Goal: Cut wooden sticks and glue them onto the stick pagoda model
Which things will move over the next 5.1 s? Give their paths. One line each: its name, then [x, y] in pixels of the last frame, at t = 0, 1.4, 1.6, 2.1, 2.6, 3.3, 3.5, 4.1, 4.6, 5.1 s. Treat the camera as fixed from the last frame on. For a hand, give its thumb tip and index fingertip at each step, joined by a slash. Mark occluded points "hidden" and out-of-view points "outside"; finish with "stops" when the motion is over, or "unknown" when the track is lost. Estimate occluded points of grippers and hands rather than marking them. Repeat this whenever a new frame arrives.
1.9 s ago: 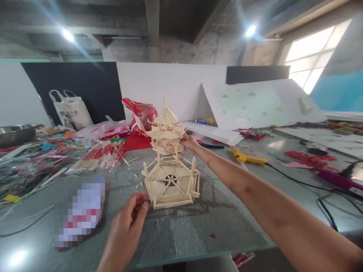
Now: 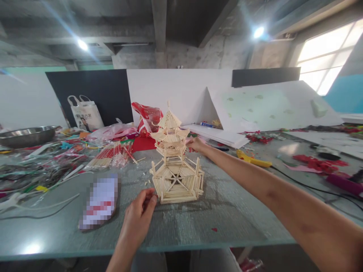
stick pagoda roof section: [170, 135] [169, 135] [169, 135] [169, 135] [169, 135] [169, 135] [169, 135] [168, 133] [165, 127] [164, 127]
left hand: [155, 196]/[156, 193] [153, 195]/[155, 193] [152, 195]/[155, 195] [153, 196]/[153, 205] [153, 194]/[148, 213] [156, 197]/[157, 205] [157, 198]/[157, 207] [158, 198]/[157, 210] stops
right hand: [185, 145]/[186, 147] [203, 164]/[203, 168] [202, 163]/[203, 168] [202, 163]/[203, 167] [203, 163]/[203, 168] [203, 163]/[203, 167] [200, 154]/[201, 158] [178, 145]/[182, 150] [171, 136]/[175, 136] [171, 134]/[176, 134]

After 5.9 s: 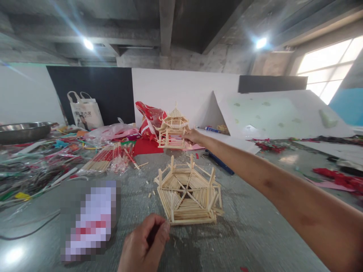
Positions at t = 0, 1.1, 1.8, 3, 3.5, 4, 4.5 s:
stick pagoda roof section: [175, 129] [174, 131] [173, 133] [173, 137] [176, 139] stops
left hand: [168, 223]/[167, 239] [168, 222]/[168, 237] [163, 226]/[163, 229] [165, 228]/[164, 232] [166, 228]/[162, 233] stops
right hand: [178, 138]/[185, 139] [182, 141]/[187, 142] [181, 143]/[184, 146] [181, 151]/[182, 153] [203, 147]/[204, 151] [216, 166]/[216, 172] [215, 170]/[214, 175]

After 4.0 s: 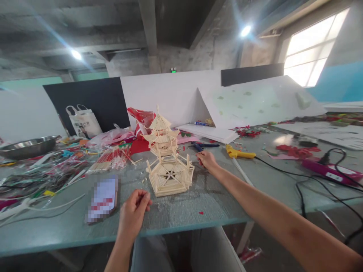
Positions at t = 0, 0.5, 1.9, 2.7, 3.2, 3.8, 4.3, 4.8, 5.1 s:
long thin wooden stick: hidden hidden hidden hidden [151, 149] [183, 162] [187, 192] [180, 190] [176, 189]
left hand: [150, 194]/[149, 198] [149, 193]/[148, 198] [128, 150]/[127, 156] [146, 156]/[144, 153] [152, 148]/[155, 147] [173, 178]/[176, 184] [179, 192]/[177, 197] [176, 190]/[173, 195] [173, 187]/[171, 192]

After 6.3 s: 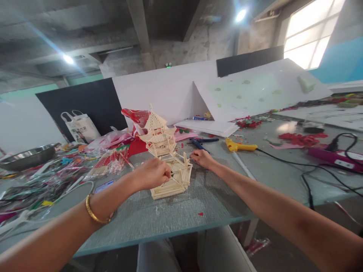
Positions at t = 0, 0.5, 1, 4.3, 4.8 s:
long thin wooden stick: [177, 181] [176, 179] [166, 169] [100, 144] [110, 150]
long thin wooden stick: [126, 159] [126, 159] hidden hidden [140, 160]
left hand: [165, 177]/[169, 182] [166, 178]/[170, 182] [160, 163]/[163, 167] [92, 160]/[91, 165] [96, 164]/[98, 168]

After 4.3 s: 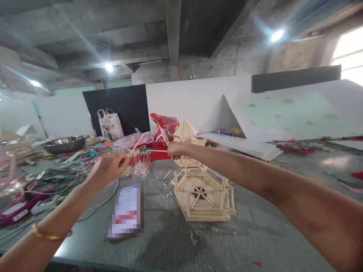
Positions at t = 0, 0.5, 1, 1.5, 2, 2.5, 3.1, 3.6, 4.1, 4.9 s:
long thin wooden stick: [136, 145] [149, 153] [214, 166] [228, 212] [221, 212] [220, 212] [216, 211] [215, 211] [214, 210] [235, 216]
left hand: [127, 160]/[125, 166] [136, 167]/[135, 171] [207, 159]/[201, 160] [177, 214]/[172, 213] [181, 206]/[177, 204] [181, 204]/[177, 202] [184, 203]/[179, 201] [182, 200]/[179, 200] [203, 211]/[202, 208] [223, 218]/[225, 217]

